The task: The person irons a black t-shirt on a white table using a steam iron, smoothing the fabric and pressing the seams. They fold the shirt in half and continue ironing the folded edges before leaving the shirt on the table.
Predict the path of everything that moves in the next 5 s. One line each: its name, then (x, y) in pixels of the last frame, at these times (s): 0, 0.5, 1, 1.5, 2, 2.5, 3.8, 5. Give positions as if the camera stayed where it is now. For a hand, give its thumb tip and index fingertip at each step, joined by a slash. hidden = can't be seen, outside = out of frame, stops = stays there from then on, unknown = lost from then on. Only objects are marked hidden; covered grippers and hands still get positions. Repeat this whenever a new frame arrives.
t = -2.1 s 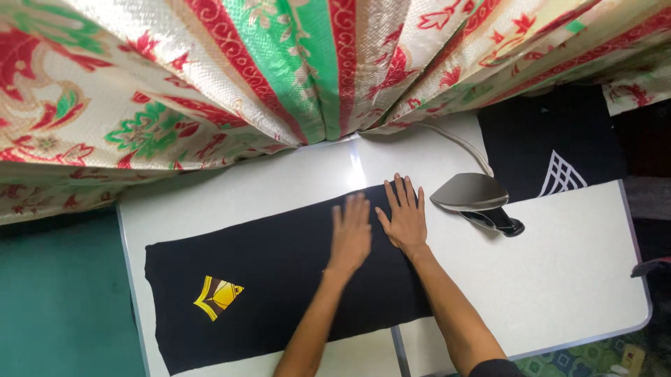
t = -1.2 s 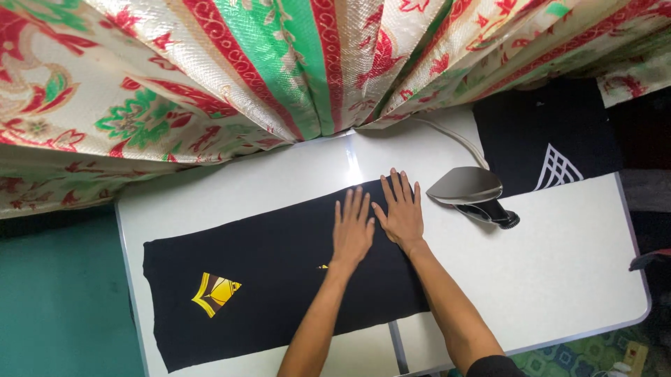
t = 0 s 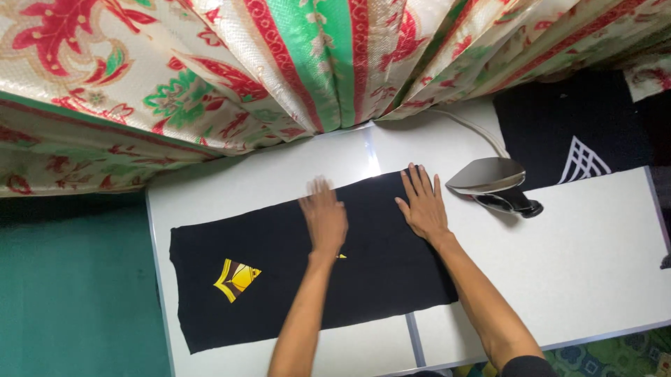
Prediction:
left hand: (340, 202)/(328, 180) (284, 225)/(271, 202) (279, 244)/(275, 223) (184, 240)/(167, 219) (192, 238)/(173, 217) (239, 245)/(230, 221) (327, 229)/(317, 202) (280, 221)/(265, 204)
right hand: (395, 198)/(401, 173) (395, 197)/(401, 171) (283, 238)/(274, 217) (285, 217)/(295, 192) (251, 238)/(253, 212) (237, 237)/(233, 216) (350, 200)/(363, 177) (388, 188)/(405, 165)

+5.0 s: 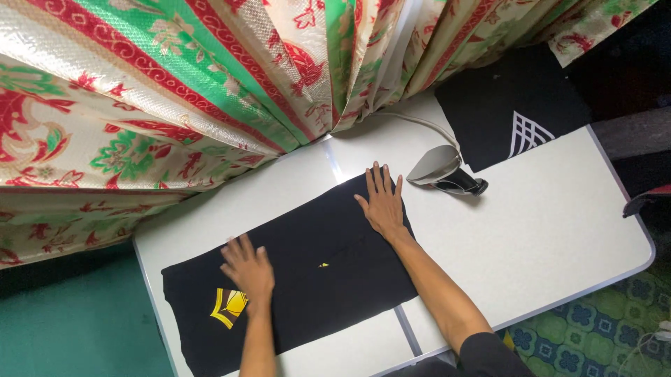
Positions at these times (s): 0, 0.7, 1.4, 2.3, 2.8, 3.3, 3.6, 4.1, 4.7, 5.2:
black and silver corded iron: (445, 172) (448, 170) (376, 185) (304, 229) (353, 209) (284, 238) (347, 208) (363, 188) (367, 193) (331, 203)
left hand: (261, 248)/(243, 235) (349, 233)/(336, 209) (266, 262)/(259, 243) (258, 259)/(232, 245) (255, 259)/(230, 246) (252, 259)/(228, 246) (254, 260)/(229, 246) stops
right hand: (354, 194)/(366, 168) (432, 189)/(454, 177) (380, 196)/(388, 187) (299, 241)/(315, 229) (342, 204)/(358, 200) (277, 246)/(292, 234) (340, 207)/(357, 199) (355, 188)/(374, 184) (358, 192)/(379, 185) (324, 207)/(343, 197)

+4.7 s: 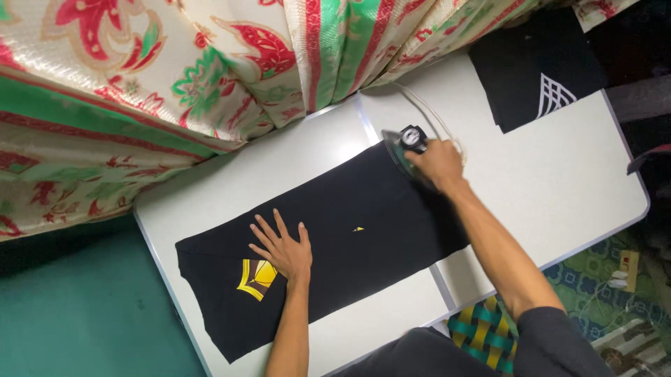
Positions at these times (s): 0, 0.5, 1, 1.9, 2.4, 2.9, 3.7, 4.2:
black and silver corded iron: (413, 156) (379, 167) (429, 150) (290, 227) (346, 202) (411, 174) (404, 157) (410, 149)
left hand: (299, 224)/(274, 211) (300, 224)/(275, 210) (300, 225)/(276, 211) (252, 240)/(242, 221) (266, 232)/(243, 219) (267, 233)/(244, 219) (373, 209)/(349, 185) (389, 185)/(371, 165)
right hand: (406, 155)/(425, 147) (373, 170)/(389, 160) (421, 143)/(442, 141) (280, 236)/(290, 227) (340, 209)/(349, 197) (404, 168)/(421, 168) (400, 156)/(412, 150) (406, 151)/(415, 144)

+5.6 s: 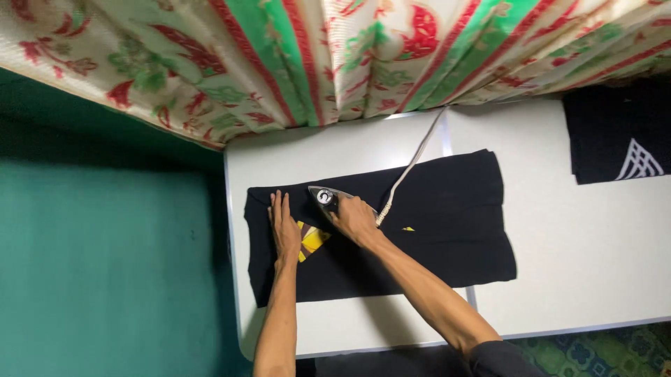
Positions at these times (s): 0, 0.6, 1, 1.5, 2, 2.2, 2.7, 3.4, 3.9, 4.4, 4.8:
black and silver corded iron: (335, 208) (351, 201) (370, 196) (347, 200) (413, 192) (376, 196) (427, 194) (444, 177) (471, 167) (491, 163) (498, 162)
left hand: (287, 214)/(287, 193) (295, 205)/(279, 185) (292, 205)/(277, 184) (292, 203)/(277, 184) (293, 203)/(279, 183) (297, 204)/(280, 184) (311, 208)/(282, 184) (398, 212)/(377, 178) (404, 193)/(395, 176) (446, 204)/(427, 166) (455, 190)/(443, 162)
right hand: (331, 214)/(340, 203) (349, 206)/(362, 196) (367, 197)/(378, 193) (345, 206)/(356, 201) (410, 185)/(419, 188) (373, 201)/(384, 198) (422, 190)/(435, 190) (440, 178)/(451, 174) (462, 169)/(472, 167) (483, 163)/(494, 162) (493, 161)/(503, 160)

